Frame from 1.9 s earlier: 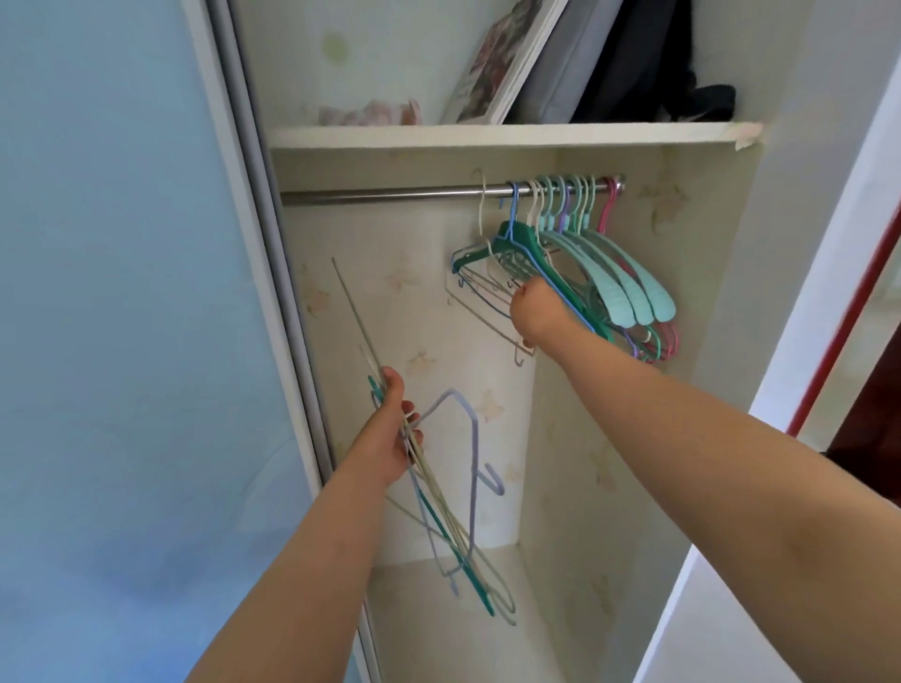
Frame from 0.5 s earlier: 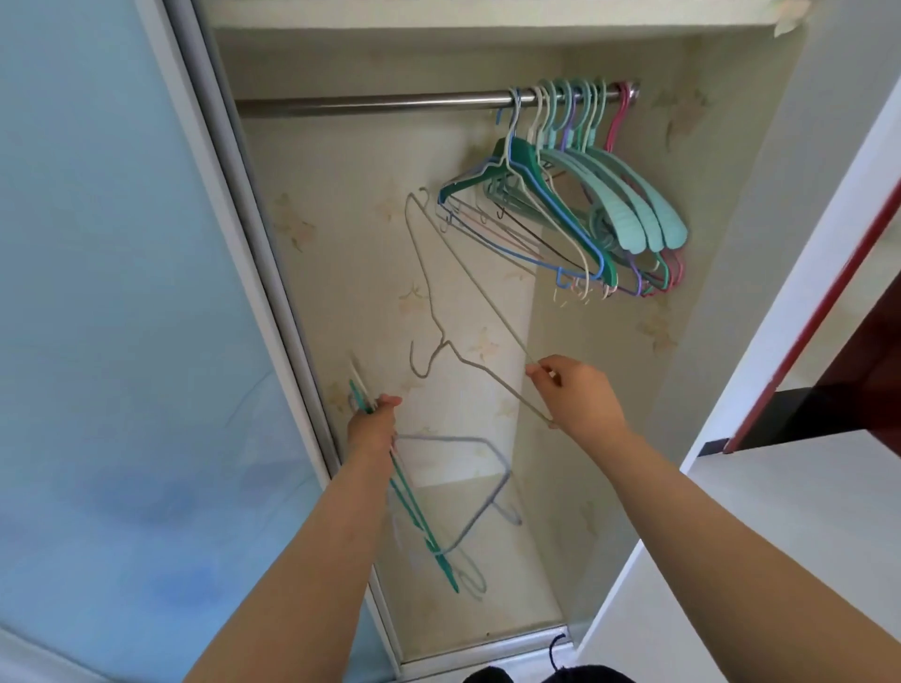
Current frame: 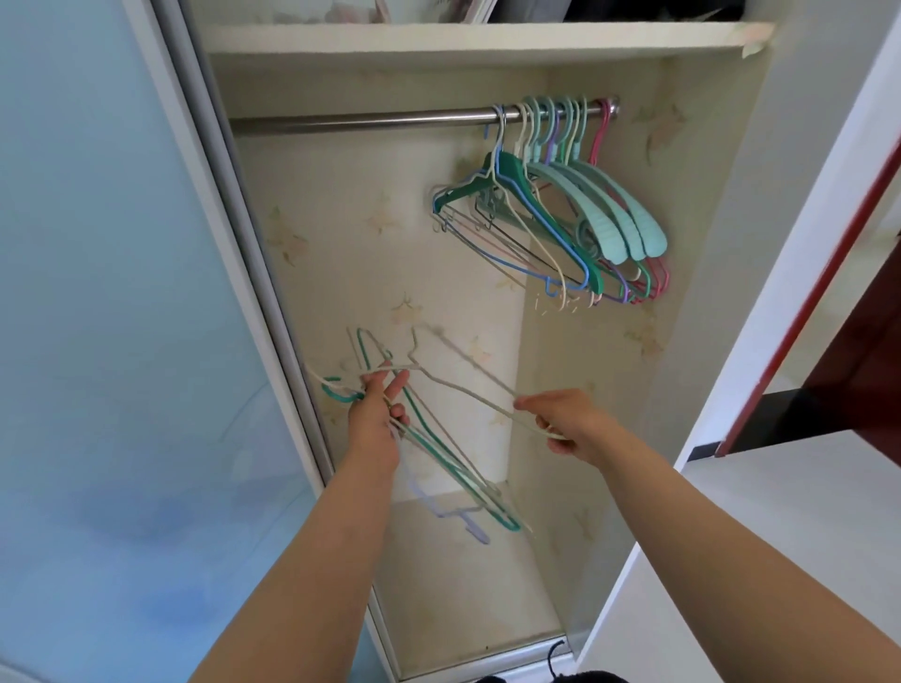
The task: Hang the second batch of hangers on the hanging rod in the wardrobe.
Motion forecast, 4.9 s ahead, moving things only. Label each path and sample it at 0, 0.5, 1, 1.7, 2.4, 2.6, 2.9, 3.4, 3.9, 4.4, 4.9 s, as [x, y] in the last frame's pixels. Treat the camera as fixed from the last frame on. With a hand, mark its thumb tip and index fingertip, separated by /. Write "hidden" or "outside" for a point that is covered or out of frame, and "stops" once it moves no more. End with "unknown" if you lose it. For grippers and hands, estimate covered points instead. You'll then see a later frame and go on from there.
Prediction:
cream wire hanger: [465, 380] [465, 361] [475, 218] [493, 244] [493, 244] [493, 244] [493, 244] [493, 244] hidden hidden hidden
cream wire hanger: [429, 444] [424, 427] [406, 411] [432, 407] [482, 405] [500, 425] [494, 484] [477, 428] [468, 217] [485, 235] [492, 237]
cream wire hanger: [439, 462] [434, 454] [414, 444] [426, 448] [445, 462] [437, 478] [424, 503] [416, 510] [419, 466] [409, 453] [469, 477]
thin teal hanger: [429, 444] [420, 420] [414, 430] [425, 407] [434, 455] [404, 459] [394, 460] [394, 454] [393, 423] [401, 421] [446, 402]
pale lavender wire hanger: [443, 493] [439, 468] [463, 434] [489, 458] [482, 426] [454, 439] [453, 455] [441, 448] [441, 402] [469, 420] [401, 496]
left hand: [384, 373]/[389, 366] [391, 332]/[409, 328] [397, 339]/[401, 321] [431, 353]/[431, 346] [403, 385]/[416, 381] [379, 388]/[398, 377] [375, 392]/[394, 380] [377, 384]/[394, 373] [375, 346]/[392, 334] [392, 331]/[408, 330] [423, 345]/[443, 334]
right hand: [515, 402]/[518, 411] [513, 396]/[517, 427] [491, 217]/[491, 256] [427, 389]/[423, 414] [508, 423]/[497, 429] [536, 448]/[533, 462] [534, 508]/[533, 514] [491, 423]/[492, 417] [499, 217]/[490, 226] [511, 247]/[536, 237] [429, 403]/[440, 393]

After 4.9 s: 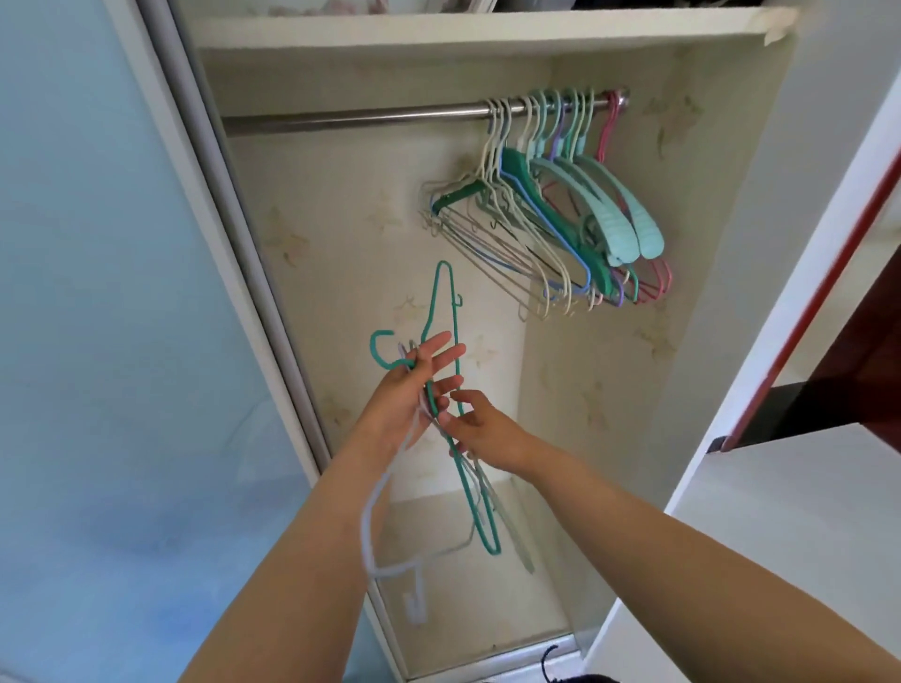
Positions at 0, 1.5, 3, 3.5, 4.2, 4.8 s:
cream wire hanger: [479, 486] [481, 396] [474, 204] [496, 220] [489, 235] [489, 235]
thin teal hanger: [453, 408] [433, 452] [391, 417] [407, 390] [435, 371] [467, 245]
pale lavender wire hanger: [408, 507] [483, 544] [449, 464] [454, 440] [474, 471] [459, 465]
left hand: [429, 350]/[449, 338] [438, 358]/[434, 356] [364, 328]/[378, 328] [375, 313]/[389, 305] [415, 327]/[429, 325] [387, 326]/[401, 363]
right hand: [436, 410]/[447, 398] [501, 410]/[494, 400] [530, 246]/[528, 263] [533, 256]/[558, 253] [490, 418]/[495, 439] [531, 266]/[516, 251]

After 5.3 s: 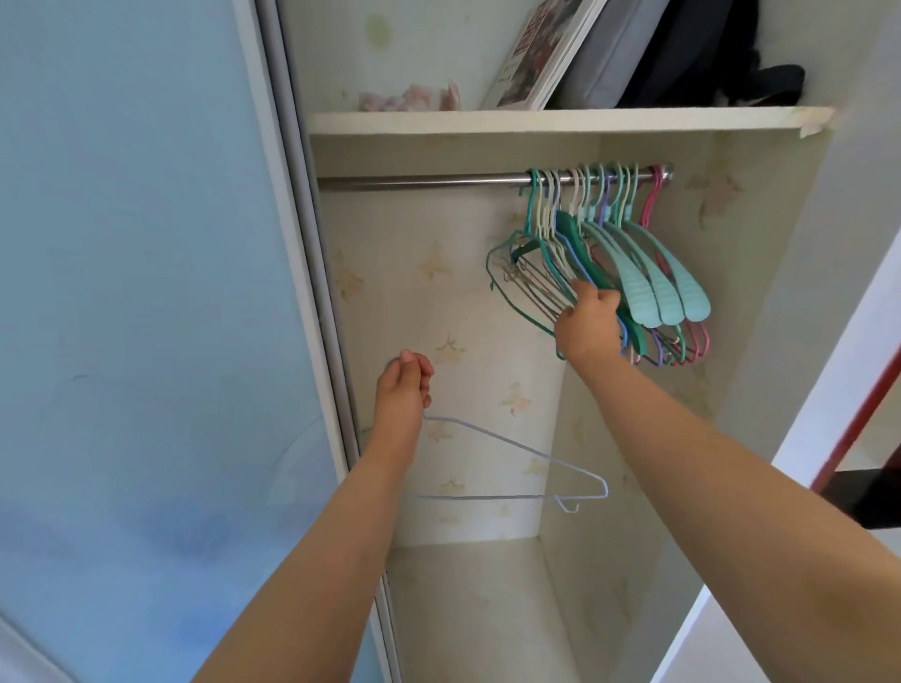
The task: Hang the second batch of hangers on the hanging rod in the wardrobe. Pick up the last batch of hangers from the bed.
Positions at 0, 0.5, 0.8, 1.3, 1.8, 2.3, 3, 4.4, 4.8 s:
pale lavender wire hanger: [472, 465] [479, 455] [473, 413] [503, 262] [517, 273] [520, 290] hidden hidden hidden
left hand: [405, 353]/[429, 373] [414, 350]/[430, 342] [417, 351]/[428, 348] [418, 361]/[429, 351] [441, 379]/[444, 370] [566, 451]/[578, 450] unknown
right hand: [576, 319]/[580, 287] [535, 436]/[549, 462] [539, 414]/[533, 424] [558, 282]/[545, 289] [563, 312]/[561, 320] [626, 475]/[622, 464] unknown

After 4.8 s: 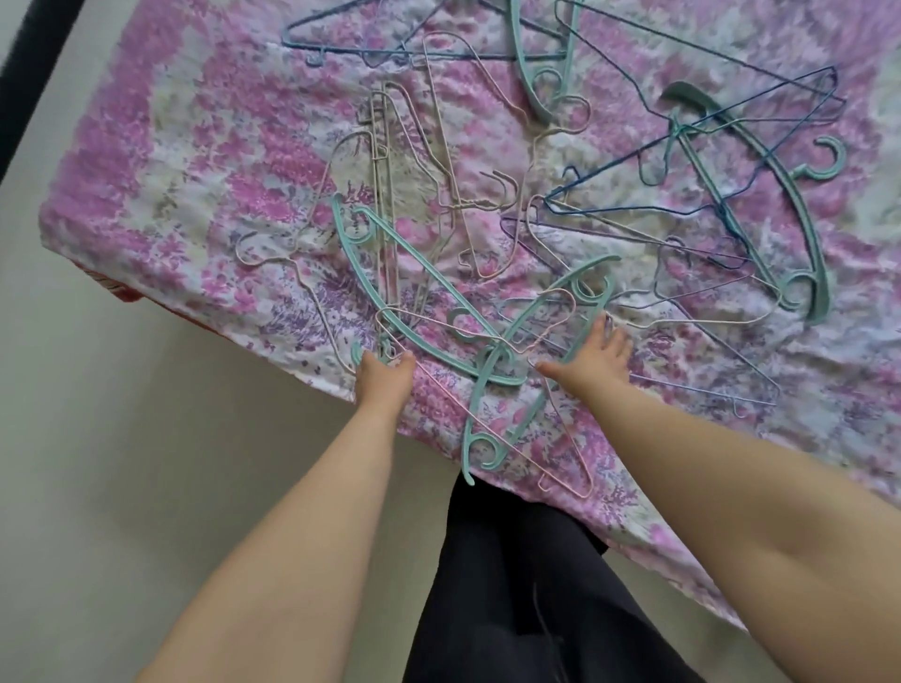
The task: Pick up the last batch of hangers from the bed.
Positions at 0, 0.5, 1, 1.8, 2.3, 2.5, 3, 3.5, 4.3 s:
bunch of mint and pastel hangers: [472, 331] [480, 321] [493, 307] [514, 303] [530, 315] [526, 330] [595, 332] [660, 276] [690, 370]
dark blue wire hanger: [697, 169] [697, 169] [697, 169] [697, 169] [738, 206] [795, 191] outside outside outside
cream wire hanger: [648, 275] [648, 275] [646, 281] [654, 293] [675, 333] [686, 320] hidden hidden hidden
wide mint plastic hanger: [760, 197] [760, 197] [760, 197] [760, 197] [760, 197] [779, 227] [808, 232] [814, 249] [828, 286]
gray-green wire hanger: [690, 77] [690, 77] [690, 77] [690, 77] [690, 77] [754, 106] outside outside outside
left hand: [407, 352]/[365, 349] [415, 322]/[358, 308] [460, 301]/[395, 292] [502, 265]/[459, 271] [490, 262]/[481, 271] [487, 246]/[456, 259] [486, 128]/[496, 158] [322, 81]/[381, 163] unknown
right hand: [534, 364]/[607, 319] [542, 336]/[613, 285] [583, 290]/[627, 289] [553, 317]/[599, 296] [579, 336]/[577, 318] [586, 342]/[599, 339] [724, 307]/[735, 310] outside [601, 233]/[588, 196]

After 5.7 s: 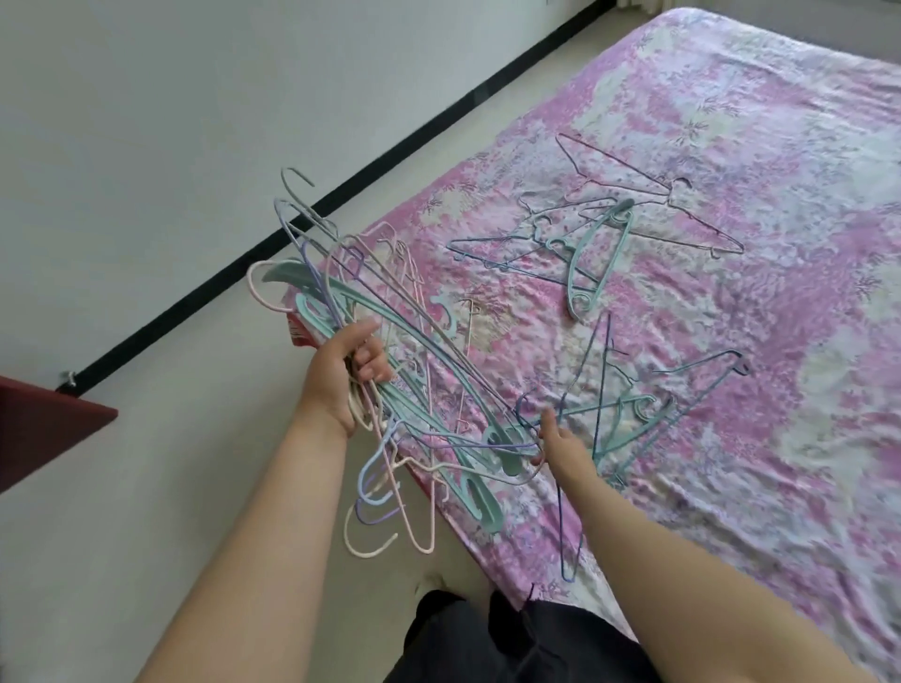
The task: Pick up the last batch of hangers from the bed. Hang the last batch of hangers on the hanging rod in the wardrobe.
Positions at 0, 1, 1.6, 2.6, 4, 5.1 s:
bunch of mint and pastel hangers: [394, 380] outside hidden hidden hidden hidden
dark blue wire hanger: [584, 437] outside outside hidden hidden hidden
cream wire hanger: [443, 408] outside outside hidden hidden hidden
left hand: [376, 322]/[358, 343] outside unknown
right hand: [545, 404]/[536, 434] outside outside outside unknown

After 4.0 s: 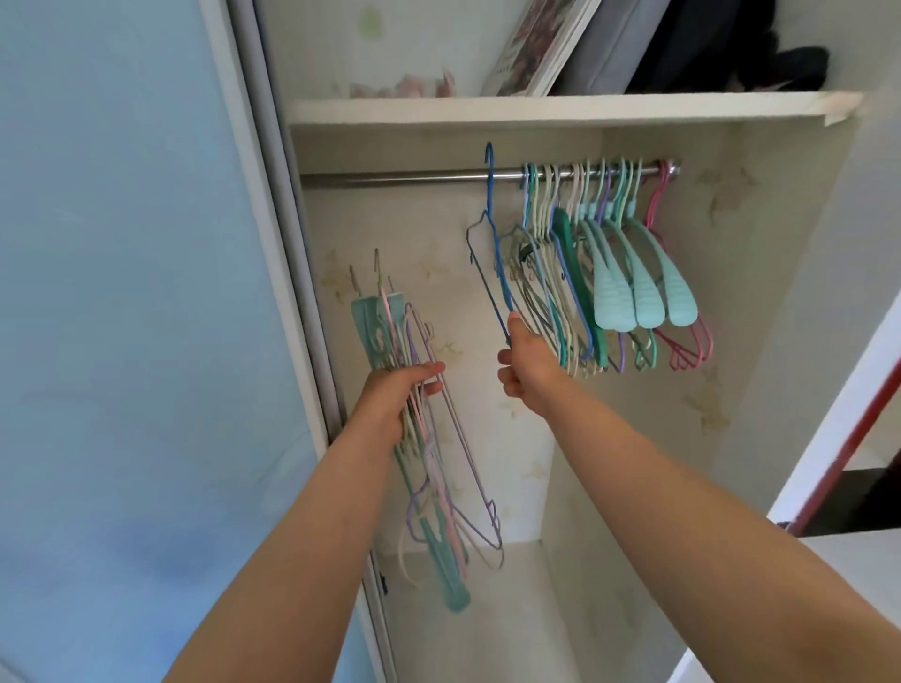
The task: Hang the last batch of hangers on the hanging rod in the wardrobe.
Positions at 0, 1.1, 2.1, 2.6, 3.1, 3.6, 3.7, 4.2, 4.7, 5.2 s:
bunch of mint and pastel hangers: [420, 430] [441, 484] [448, 530] [441, 495] [451, 502] [471, 474] [467, 458] [471, 509] [479, 522] [463, 487]
dark blue wire hanger: [493, 275] [514, 306] stops
cream wire hanger: [453, 444] [519, 494] [546, 580] [553, 531] [601, 542] [572, 568] [571, 587] [676, 566] [655, 575] [598, 567]
left hand: [436, 370]/[437, 368] [436, 388]/[448, 409] [477, 431]/[475, 443] [457, 429]/[457, 430] [483, 434]/[471, 433] [500, 440]/[490, 431] [499, 438]/[487, 432] [491, 427]/[487, 430] [508, 443]/[491, 449] [480, 428]/[472, 436]
right hand: [515, 315]/[500, 342] [528, 471]/[528, 473] [499, 375]/[502, 393] [474, 380]/[489, 424] [554, 366]/[574, 407] [435, 485]/[473, 522] [430, 513]/[474, 547] [622, 361]/[653, 406] [557, 394]/[578, 422] [509, 474]/[514, 512]

